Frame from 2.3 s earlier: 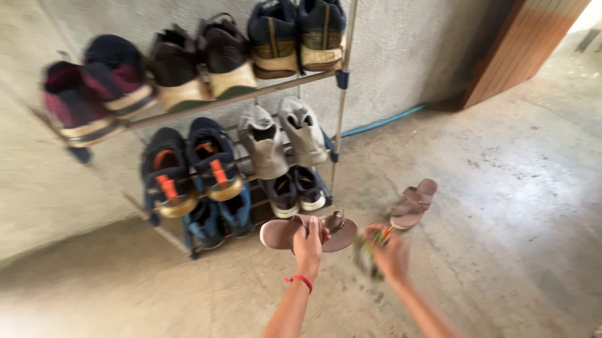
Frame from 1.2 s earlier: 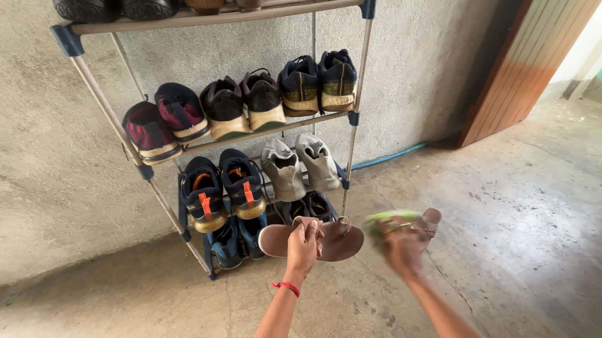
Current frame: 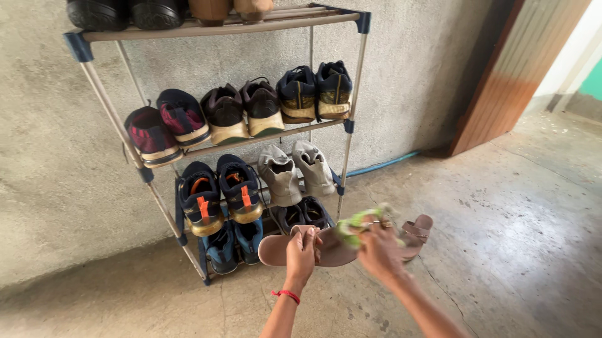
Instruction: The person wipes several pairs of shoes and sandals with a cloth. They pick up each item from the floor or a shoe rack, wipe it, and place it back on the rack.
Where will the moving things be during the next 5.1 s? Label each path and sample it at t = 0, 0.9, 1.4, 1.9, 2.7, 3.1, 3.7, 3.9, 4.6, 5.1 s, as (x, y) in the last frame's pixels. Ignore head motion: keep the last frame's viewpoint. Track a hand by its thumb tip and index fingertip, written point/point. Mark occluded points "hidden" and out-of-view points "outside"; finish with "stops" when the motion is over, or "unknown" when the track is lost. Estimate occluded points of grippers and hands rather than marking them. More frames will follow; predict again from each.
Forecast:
brown wedge sandal: (310, 248) (299, 257) (304, 255) (329, 269) (335, 263) (324, 251) (306, 257) (306, 257) (346, 246) (344, 234)
green and white cloth: (365, 226) (333, 228) (340, 230) (354, 232) (356, 252) (350, 259) (356, 221) (344, 245) (368, 252) (368, 245)
left hand: (312, 229)/(320, 233) (287, 223)/(324, 228) (293, 222)/(316, 238) (304, 228)/(327, 260) (323, 228)/(312, 239) (314, 234)/(316, 236) (320, 240)/(324, 242) (319, 238)/(320, 252) (343, 246)/(342, 262) (336, 242)/(341, 239)
right hand: (358, 249)/(351, 241) (324, 246)/(328, 235) (343, 256)/(343, 251) (351, 239)/(348, 233) (340, 268)/(344, 251) (340, 266)/(347, 249) (353, 252)/(349, 242) (350, 248)/(344, 222) (363, 248)/(366, 245) (350, 252)/(355, 241)

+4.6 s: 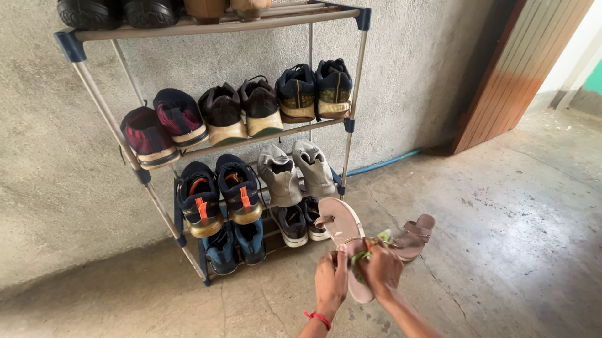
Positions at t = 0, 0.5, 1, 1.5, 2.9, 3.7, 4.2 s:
brown wedge sandal: (348, 248) (347, 235) (334, 248) (332, 238) (304, 242) (325, 263) (336, 260)
green and white cloth: (371, 253) (371, 246) (376, 224) (356, 216) (365, 253) (380, 221) (358, 245)
left hand: (346, 248)/(344, 264) (338, 243)/(343, 240) (328, 239)/(339, 239) (305, 227)/(326, 224) (313, 221)/(309, 227) (330, 241)/(321, 250) (328, 223)/(328, 225)
right hand: (366, 250)/(369, 247) (352, 253)/(358, 243) (378, 226)/(379, 212) (355, 228)/(351, 207) (358, 263)/(363, 252) (382, 214)/(382, 207) (366, 240)/(360, 234)

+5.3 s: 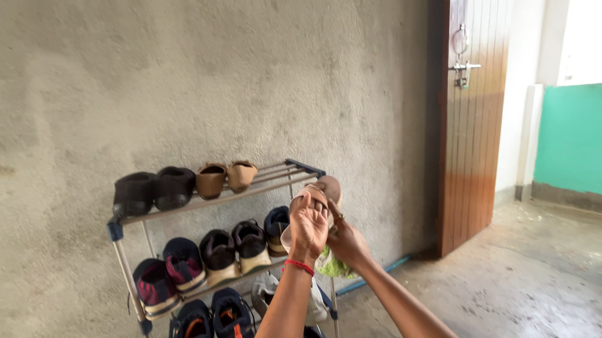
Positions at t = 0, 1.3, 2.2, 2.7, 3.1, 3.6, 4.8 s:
brown wedge sandal: (313, 208) (292, 169) (286, 166) stops
green and white cloth: (334, 262) (324, 196) (338, 219) outside outside outside outside
left hand: (306, 197)/(313, 189) (272, 203)/(269, 186) (294, 222)/(280, 194) outside outside outside outside
right hand: (324, 233)/(333, 199) (308, 165)/(318, 163) (334, 192)/(341, 185) (432, 327)/outside outside outside outside

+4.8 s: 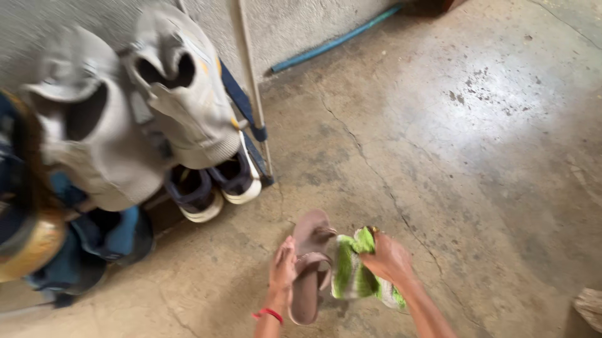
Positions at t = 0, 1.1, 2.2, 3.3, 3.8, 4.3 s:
brown wedge sandal: (311, 267) outside outside outside outside outside
green and white cloth: (360, 268) outside outside outside outside outside
left hand: (290, 247)/(291, 239) outside outside outside outside outside
right hand: (353, 263)/(364, 250) (317, 336)/(281, 306) outside outside outside/(223, 335) outside

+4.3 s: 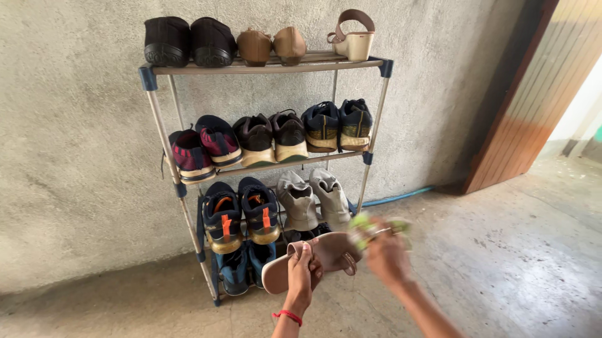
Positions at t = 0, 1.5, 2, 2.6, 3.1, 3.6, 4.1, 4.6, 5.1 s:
brown wedge sandal: (312, 262) (322, 261) (318, 255) (321, 254) (320, 258) (330, 265) (326, 263) (317, 261) (320, 272)
green and white cloth: (375, 233) (383, 248) (386, 280) (355, 269) (371, 257) (390, 249) (344, 260) (346, 276) (348, 264)
left hand: (308, 244)/(321, 241) (309, 244)/(321, 242) (296, 240)/(307, 236) (303, 240)/(314, 233) (312, 242)/(325, 237) (322, 244)/(341, 248) (292, 244)/(329, 238) (283, 240)/(315, 233) (306, 242)/(335, 252)
right hand: (374, 250)/(356, 230) (392, 268)/(372, 245) (384, 285)/(372, 270) (359, 279)/(356, 273) (359, 266)/(348, 255) (383, 254)/(371, 237) (358, 275)/(333, 256) (357, 283)/(349, 266) (355, 266)/(338, 250)

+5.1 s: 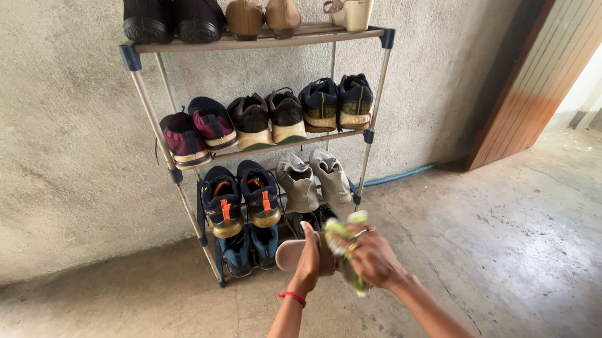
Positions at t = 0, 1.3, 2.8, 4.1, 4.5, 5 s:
brown wedge sandal: (318, 254) (320, 259) (319, 251) (298, 237) (314, 28) (332, 22)
green and white cloth: (346, 246) (358, 257) (390, 250) (368, 269) (348, 112) (340, 75)
left hand: (303, 225)/(332, 234) (301, 227)/(330, 235) (296, 221)/(325, 240) (325, 225)/(325, 221) (352, 14)/(347, 24) (290, 9)/outside
right hand: (353, 248)/(335, 232) (364, 274)/(350, 268) (383, 249)/(369, 236) (345, 272)/(352, 210) (332, 100)/(350, 69) (346, 30)/(353, 29)

